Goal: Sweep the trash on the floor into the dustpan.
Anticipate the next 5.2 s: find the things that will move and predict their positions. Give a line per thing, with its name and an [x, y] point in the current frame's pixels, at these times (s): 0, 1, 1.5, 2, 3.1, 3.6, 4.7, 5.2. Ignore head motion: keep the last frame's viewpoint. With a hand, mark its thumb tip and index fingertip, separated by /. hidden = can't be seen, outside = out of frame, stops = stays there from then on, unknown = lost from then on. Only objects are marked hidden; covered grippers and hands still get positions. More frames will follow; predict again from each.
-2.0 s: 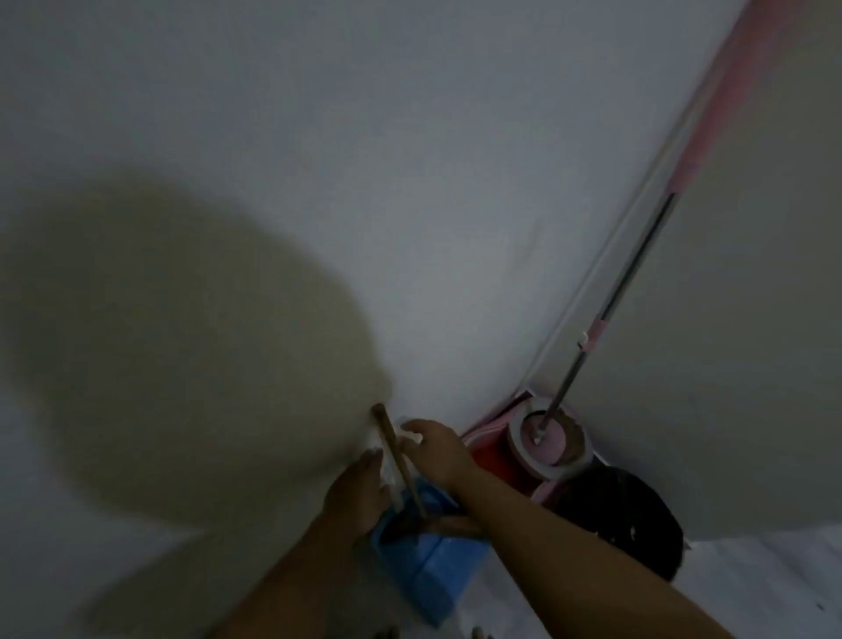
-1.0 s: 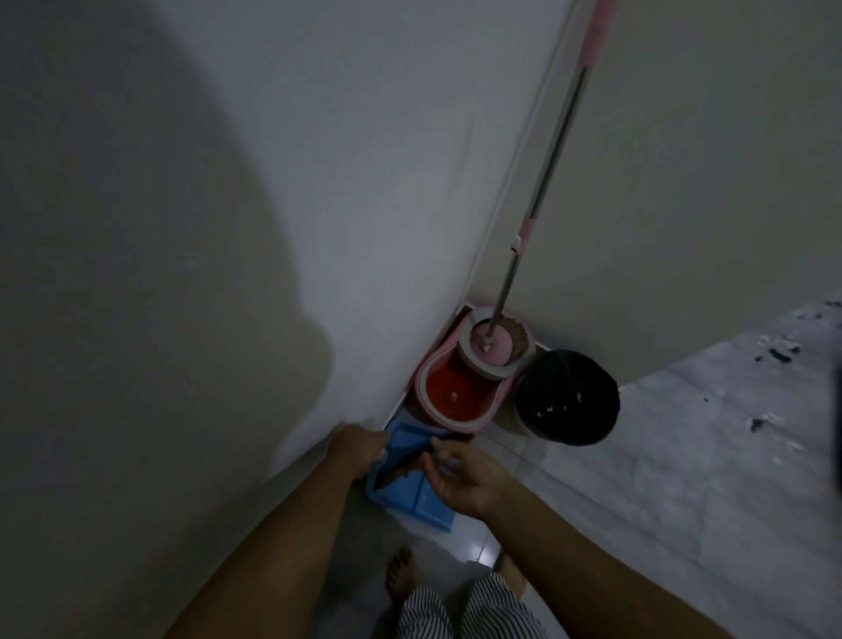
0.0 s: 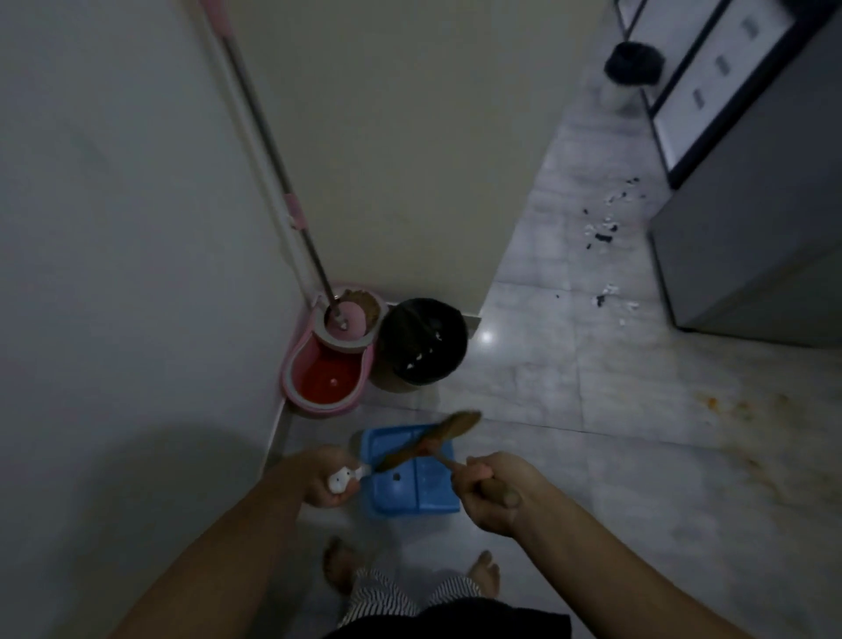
wooden-handled straw broom: [441, 457] [728, 320] [728, 269] [729, 248] [671, 253] [698, 229] [661, 237] [686, 220]
blue dustpan with white handle: [408, 474] [666, 330] [659, 250] [669, 214] [626, 219] [621, 210] [617, 208] [621, 216]
left hand: [352, 472]/[354, 477] [630, 326]/[635, 330] [638, 242]/[641, 242] [638, 211]/[645, 211] [595, 212]/[586, 227] [593, 200]/[581, 216] [584, 197]/[582, 207] [581, 206]/[578, 222]
right hand: [466, 463]/[466, 458] [768, 382]/[769, 372] [787, 301]/[777, 299] [786, 262]/[778, 267] [697, 251]/[694, 247] [727, 231]/[718, 235] [691, 240]/[691, 236] [727, 225]/[725, 225]

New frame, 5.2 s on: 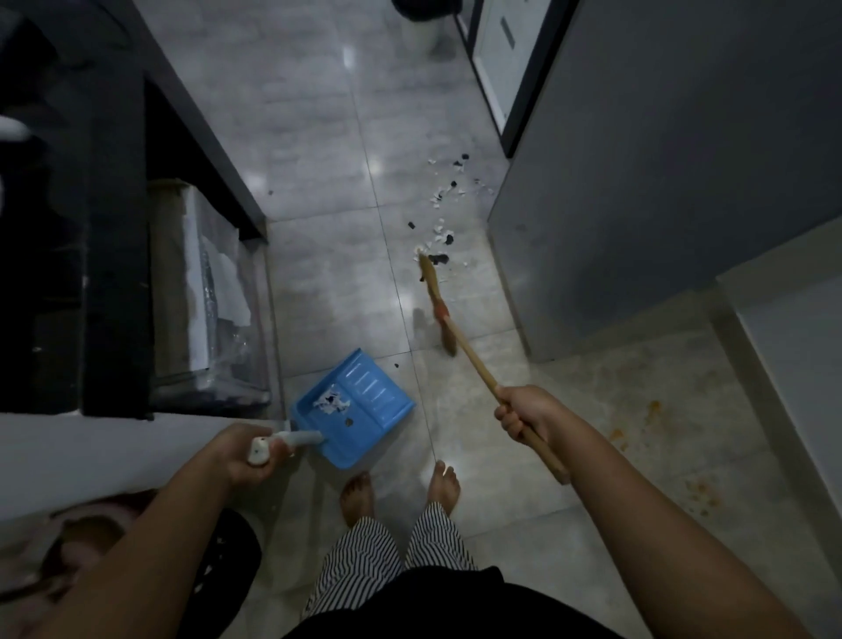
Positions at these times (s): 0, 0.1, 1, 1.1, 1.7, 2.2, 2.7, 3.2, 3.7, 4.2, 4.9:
wooden-handled straw broom: [464, 345] [464, 347] [508, 366] [475, 385] [501, 318] [481, 227] [405, 222] [481, 234] [422, 219] [462, 156] [423, 116]
blue dustpan with white handle: [351, 410] [350, 411] [361, 414] [364, 416] [388, 374] [378, 257] [367, 227] [356, 233] [356, 231] [353, 185] [365, 148]
black and white paper scraps: [441, 235] [441, 235] [441, 235] [441, 235] [441, 235] [441, 235] [441, 235] [441, 235] [441, 235] [441, 235] [355, 142]
left hand: [274, 432]/[289, 440] [279, 432]/[294, 442] [292, 435]/[301, 450] [295, 434]/[303, 444] [333, 378]/[341, 385] [314, 264]/[323, 274] [317, 223]/[322, 232] [302, 227]/[309, 239] [303, 221]/[306, 233] [293, 180]/[301, 191] [304, 140]/[310, 152]
right hand: [499, 393]/[493, 403] [488, 391]/[481, 401] [534, 412]/[529, 421] [503, 429]/[501, 434] [546, 372]/[542, 382] [499, 260]/[494, 267] [457, 252]/[454, 263] [500, 269]/[494, 272] [475, 260]/[467, 269] [486, 195]/[481, 194] [479, 148]/[471, 148]

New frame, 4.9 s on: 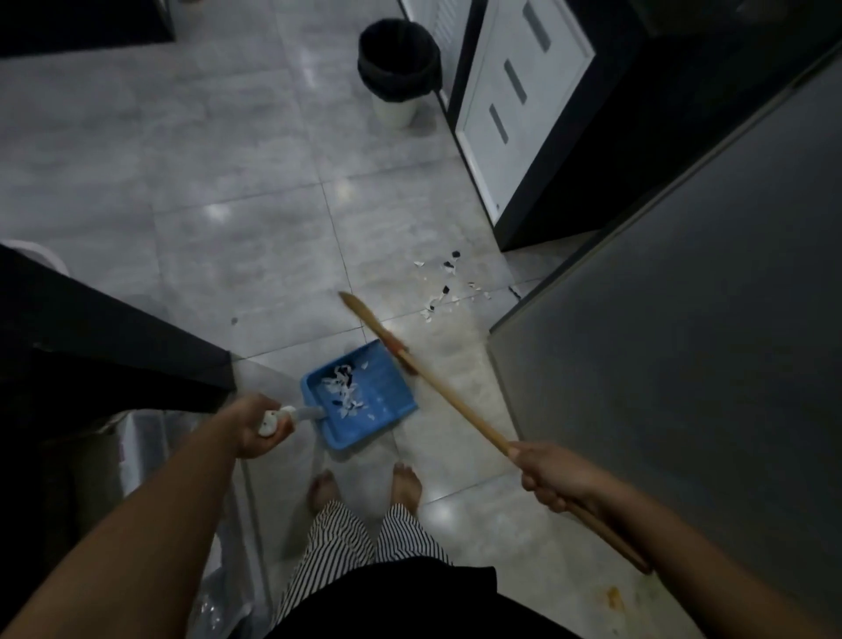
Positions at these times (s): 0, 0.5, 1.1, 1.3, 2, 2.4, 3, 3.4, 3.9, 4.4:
wooden-handled straw broom: [438, 386] [375, 383] [388, 331] [431, 301] [449, 253] [417, 245] [387, 254] [413, 213] [412, 209] [426, 208]
blue dustpan with white handle: [359, 395] [280, 402] [263, 377] [282, 344] [358, 261] [370, 256] [333, 252] [325, 235] [336, 212] [323, 216]
black and white paper scraps: [345, 389] [266, 394] [246, 370] [266, 337] [345, 255] [362, 247] [326, 245] [319, 226] [330, 205] [318, 206]
left hand: [278, 410]/[286, 417] [190, 414]/[198, 428] [180, 384]/[194, 391] [205, 352]/[214, 360] [308, 268]/[312, 271] [309, 255]/[314, 268] [267, 241]/[270, 263] [252, 222]/[257, 246] [269, 197]/[273, 222] [241, 202]/[244, 226]
right hand: [519, 448]/[510, 455] [413, 439]/[406, 451] [427, 400]/[420, 409] [463, 355]/[456, 364] [472, 298]/[467, 300] [474, 298]/[463, 306] [411, 310]/[404, 310] [456, 272]/[444, 278] [431, 252]/[425, 255] [465, 269]/[452, 274]

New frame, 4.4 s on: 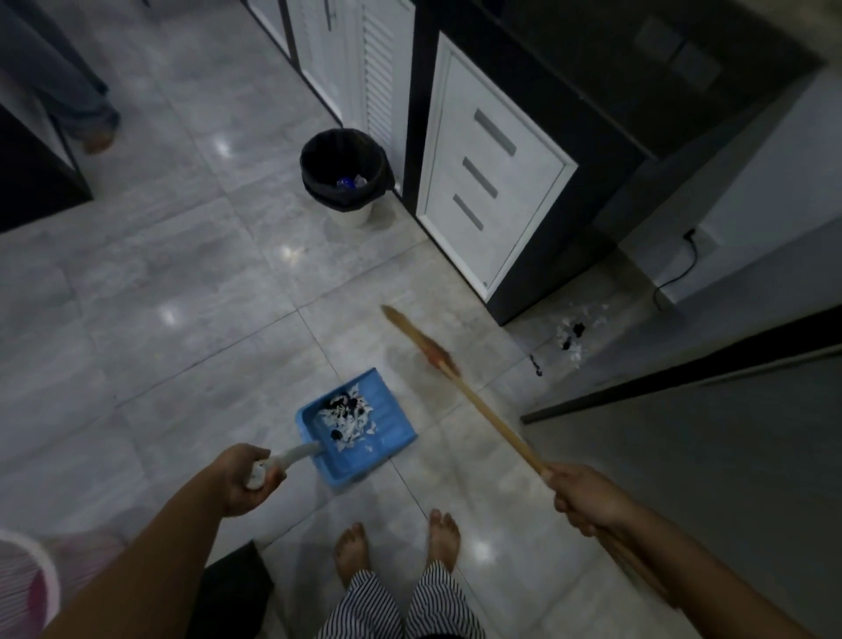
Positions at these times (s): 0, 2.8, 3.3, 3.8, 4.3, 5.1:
wooden-handled straw broom: [474, 397] hidden [539, 351] [457, 390] [471, 423] [472, 365]
blue dustpan with white handle: [355, 428] hidden [463, 330] [391, 391] [374, 412] [373, 417]
black and white paper scraps: [346, 418] hidden [457, 319] [383, 381] [366, 401] [366, 409]

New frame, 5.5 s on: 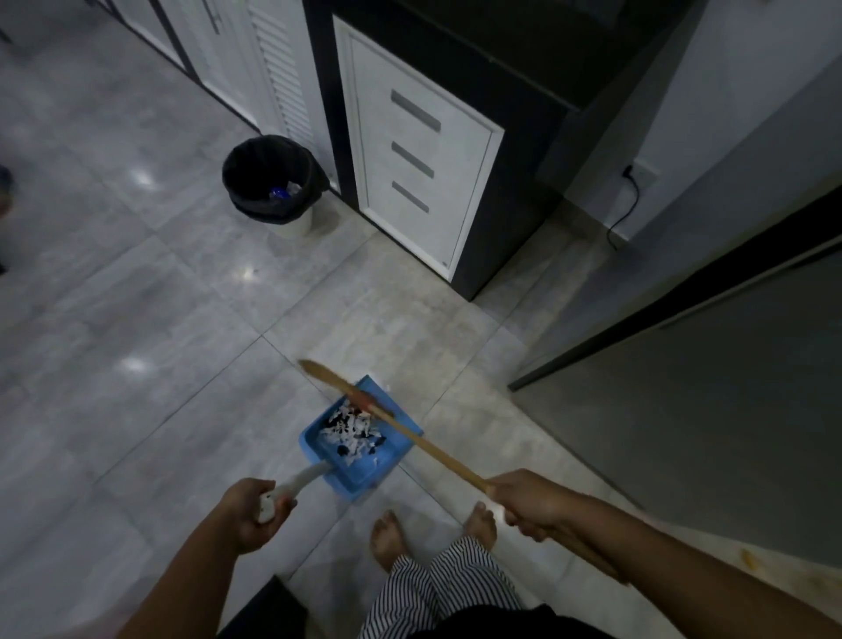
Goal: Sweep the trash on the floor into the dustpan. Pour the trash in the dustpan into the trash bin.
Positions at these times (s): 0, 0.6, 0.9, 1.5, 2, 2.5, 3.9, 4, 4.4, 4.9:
wooden-handled straw broom: [407, 432] [454, 445] [414, 465] [463, 438] [396, 379] [414, 500] outside outside outside outside
blue dustpan with white handle: [359, 439] [370, 462] [368, 469] [357, 526] [373, 539] [383, 569] outside outside outside outside
black and white paper scraps: [351, 432] [360, 458] [360, 466] [343, 526] [361, 541] [371, 574] outside outside outside outside
left hand: [274, 487]/[285, 502] [287, 510]/[296, 522] [283, 525]/[294, 537] [289, 598]/[300, 599] [311, 636]/[334, 637] outside outside outside outside outside
right hand: [494, 490]/[492, 510] [502, 508]/[498, 514] [512, 519]/[511, 534] [519, 469]/[523, 481] [464, 395]/[468, 408] [509, 457]/[521, 463] outside outside outside outside

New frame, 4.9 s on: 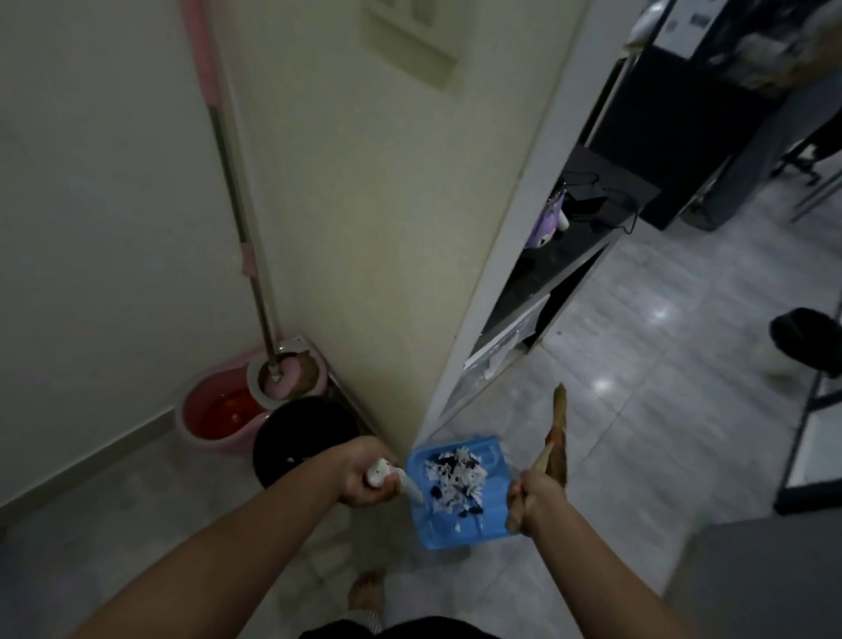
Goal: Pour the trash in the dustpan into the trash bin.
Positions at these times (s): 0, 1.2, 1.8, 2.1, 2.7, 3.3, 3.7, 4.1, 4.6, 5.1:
wooden-handled straw broom: [547, 452] outside outside outside outside outside outside outside outside outside
blue dustpan with white handle: [459, 493] outside outside outside [98, 504] [116, 466] [145, 473] [139, 452] [90, 450] outside
black and white paper scraps: [455, 482] [240, 629] [145, 597] [123, 499] [216, 431] [219, 423] [226, 466] [212, 485] stops
left hand: [391, 468]/[398, 483] outside outside outside outside/[34, 518] outside/[30, 520] outside/[19, 515] outside/[3, 510] outside outside
right hand: [519, 477]/[521, 484] outside outside outside outside outside outside outside outside outside

